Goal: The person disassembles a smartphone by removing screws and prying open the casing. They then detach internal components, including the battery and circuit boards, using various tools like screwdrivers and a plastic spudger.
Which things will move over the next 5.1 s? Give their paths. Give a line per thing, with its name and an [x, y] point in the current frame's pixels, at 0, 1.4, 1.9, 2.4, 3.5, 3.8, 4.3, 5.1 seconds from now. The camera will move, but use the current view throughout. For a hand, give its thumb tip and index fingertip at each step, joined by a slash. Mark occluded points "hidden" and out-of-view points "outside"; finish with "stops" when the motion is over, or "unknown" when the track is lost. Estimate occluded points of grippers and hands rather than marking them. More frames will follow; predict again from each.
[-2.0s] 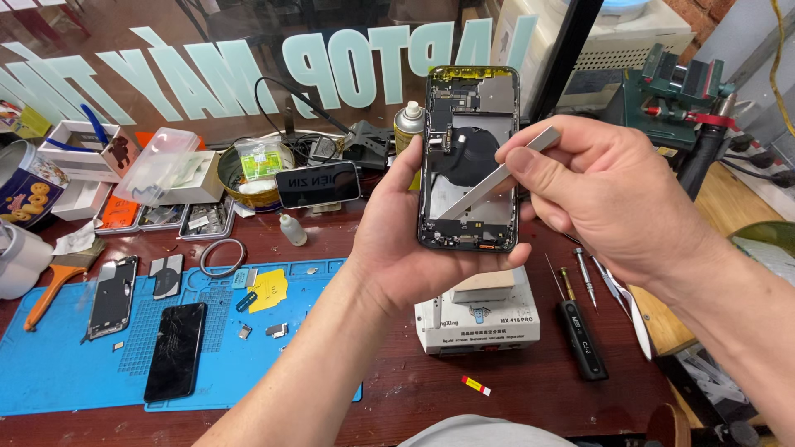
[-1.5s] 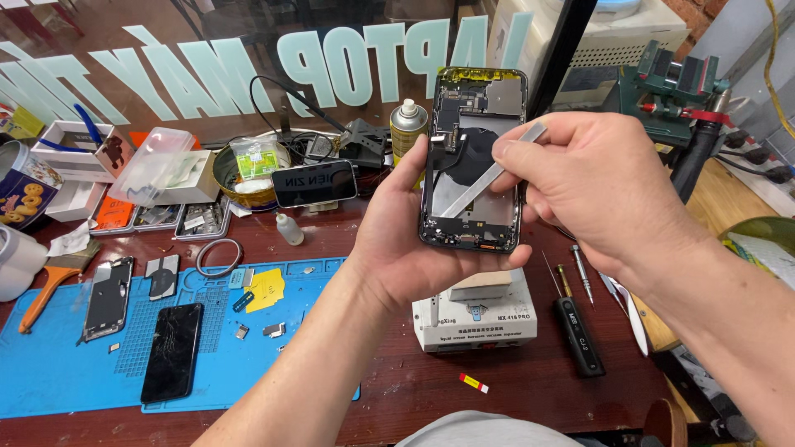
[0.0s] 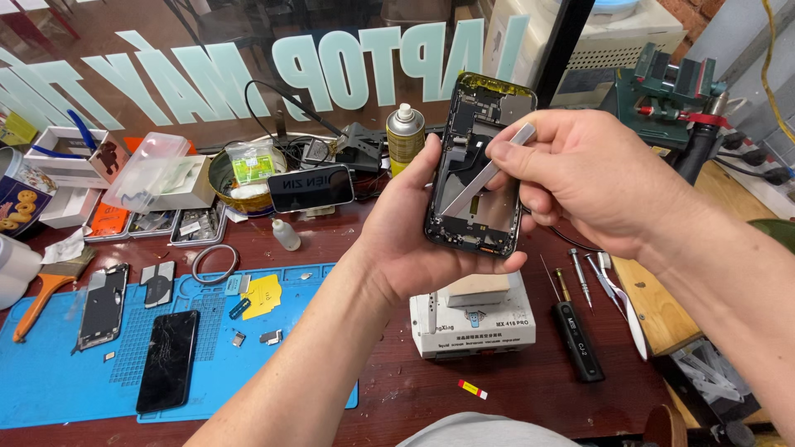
opened smartphone chassis: [479, 165] [484, 176] [484, 169] [478, 163] [470, 171] [468, 173] [468, 182] [466, 185]
flat metal pry tool: [488, 171] [495, 184] [501, 182] [510, 179] [526, 185] [527, 188] [529, 183] [536, 190]
left hand: [427, 135]/[514, 157] [435, 139]/[518, 183] [428, 139]/[510, 169] [423, 135]/[509, 160] [422, 138]/[507, 164] [419, 142]/[503, 166] [422, 153]/[498, 169] [422, 155]/[497, 172]
right hand: [502, 149]/[492, 157] [499, 165]/[500, 182] [500, 161]/[495, 168] [515, 155]/[505, 165] [531, 155]/[523, 169] [533, 160]/[531, 173] [534, 155]/[524, 169] [546, 161]/[546, 176]

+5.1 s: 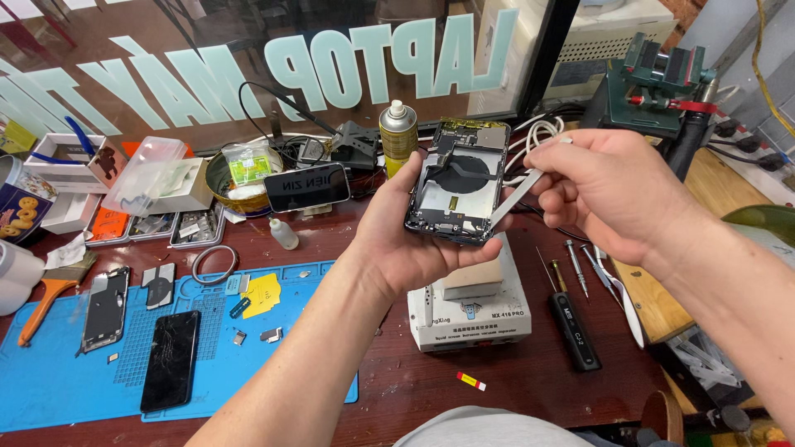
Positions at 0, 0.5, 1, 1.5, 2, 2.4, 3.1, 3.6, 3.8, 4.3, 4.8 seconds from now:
opened smartphone chassis: [458, 181] [456, 187] [461, 166] [446, 162] [440, 172] [445, 179] [450, 180] [447, 186] [451, 184] [457, 171] [461, 171]
flat metal pry tool: [528, 184] [522, 194] [522, 185] [531, 166] [519, 189] [522, 187] [533, 196] [546, 250] [551, 237] [555, 203] [499, 192]
left hand: [414, 153]/[489, 167] [415, 157]/[485, 168] [408, 139]/[492, 163] [389, 140]/[478, 156] [385, 151]/[464, 158] [390, 159]/[473, 169] [393, 160]/[475, 168] [400, 167]/[478, 175] [400, 164]/[478, 172] [402, 148]/[486, 163] [410, 152]/[485, 171]
right hand: [537, 155]/[537, 170] [535, 171]/[535, 179] [533, 162]/[521, 171] [554, 142]/[541, 152] [537, 164]/[524, 172] [525, 177]/[514, 153] [519, 207]/[508, 208] [516, 256]/[506, 242] [517, 248]/[509, 237] [527, 207]/[516, 198] [475, 223]/[479, 226]

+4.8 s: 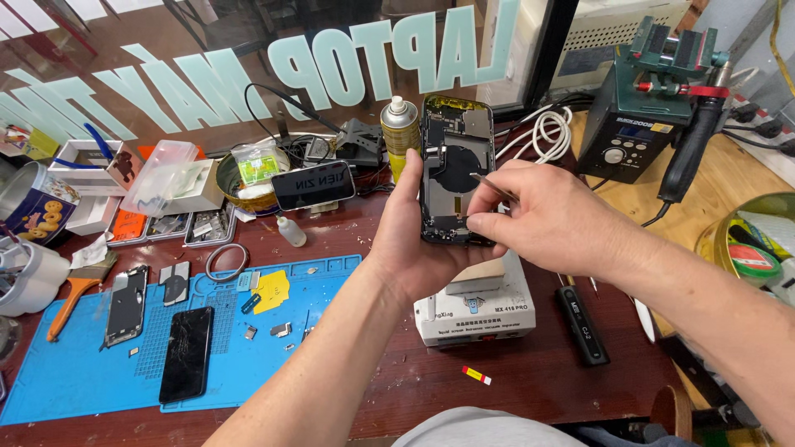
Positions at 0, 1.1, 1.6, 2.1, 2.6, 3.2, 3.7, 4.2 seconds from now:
opened smartphone chassis: [458, 169] [457, 157] [444, 151] [439, 148] [436, 152] [437, 154] [442, 154] [448, 150]
flat metal pry tool: [496, 189] [520, 170] [484, 210] [470, 241] [473, 240] [477, 231] [493, 180] [498, 214]
left hand: [406, 151]/[482, 168] [411, 149]/[479, 153] [403, 147]/[471, 133] [386, 143]/[472, 125] [386, 145]/[467, 131] [384, 148]/[464, 138] [400, 148]/[469, 141] [406, 144]/[480, 134]
right hand: [472, 221]/[477, 224] [485, 170]/[461, 178] [467, 211]/[461, 198] [451, 233]/[449, 221] [455, 236]/[452, 220] [459, 228]/[455, 212] [487, 179]/[479, 176] [488, 218]/[477, 221]

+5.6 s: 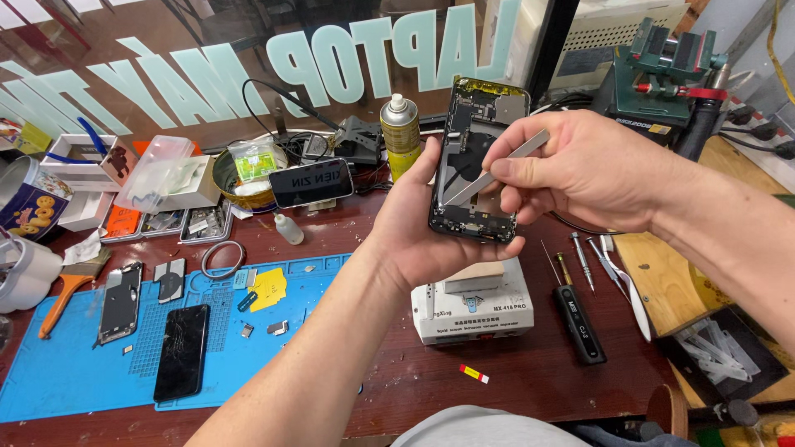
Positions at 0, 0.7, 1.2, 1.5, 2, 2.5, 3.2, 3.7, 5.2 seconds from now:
opened smartphone chassis: [479, 159] [476, 158] [475, 148] [474, 151] [474, 150] [464, 166] [452, 220] stops
flat metal pry tool: [497, 168] [498, 169] [501, 167] [497, 166] [498, 165] [545, 127] [615, 254] hidden hidden
silver precision screwdriver: [581, 261] [581, 261] [581, 261] [581, 261] [581, 261] [581, 261] [581, 261] [576, 236] [399, 234]
left hand: [426, 135]/[497, 159] [424, 136]/[496, 153] [419, 131]/[499, 145] [417, 135]/[496, 147] [415, 130]/[493, 145] [413, 146]/[488, 154] [430, 204]/[437, 214] [403, 222]/[404, 220] [437, 271]/[434, 235]
right hand: [501, 160]/[492, 164] [504, 158]/[496, 157] [506, 154]/[498, 159] [501, 156]/[493, 157] [506, 153]/[497, 155] [559, 118]/[555, 117] [598, 268]/[604, 271] [569, 257]/[592, 256] [445, 222]/[439, 200]

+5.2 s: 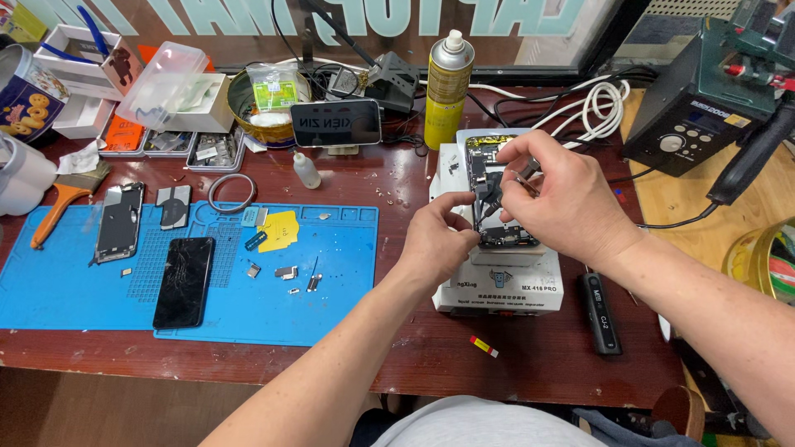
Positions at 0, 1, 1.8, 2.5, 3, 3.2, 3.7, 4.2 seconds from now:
silver precision screwdriver: [512, 189] [465, 221] [463, 221] [475, 216] [501, 200] [501, 202] [503, 201] [479, 219]
left hand: [476, 239]/[476, 200] [473, 242]/[474, 206] [471, 245]/[472, 206] [473, 235]/[468, 220] stops
right hand: [506, 187]/[503, 162] [470, 213]/[460, 191] [465, 204]/[461, 190] [482, 197]/[474, 181] [500, 183]/[499, 161] [499, 185]/[497, 165] [500, 185]/[500, 166] [487, 202]/[473, 185]

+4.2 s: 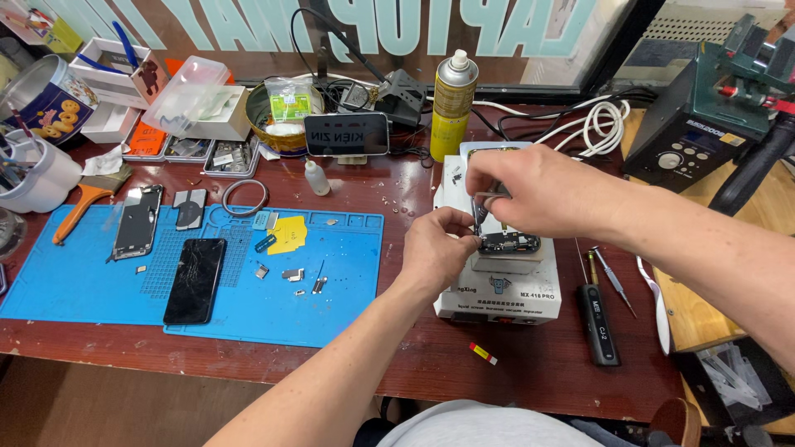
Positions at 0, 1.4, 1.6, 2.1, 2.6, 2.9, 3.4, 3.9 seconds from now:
left hand: [478, 242]/[472, 227] [480, 243]/[480, 213] [478, 243]/[479, 216] [482, 239]/[477, 226] [483, 239]/[478, 240] stops
right hand: [492, 206]/[478, 189] [512, 241]/[514, 234] [512, 239]/[517, 235] [513, 239]/[515, 234] stops

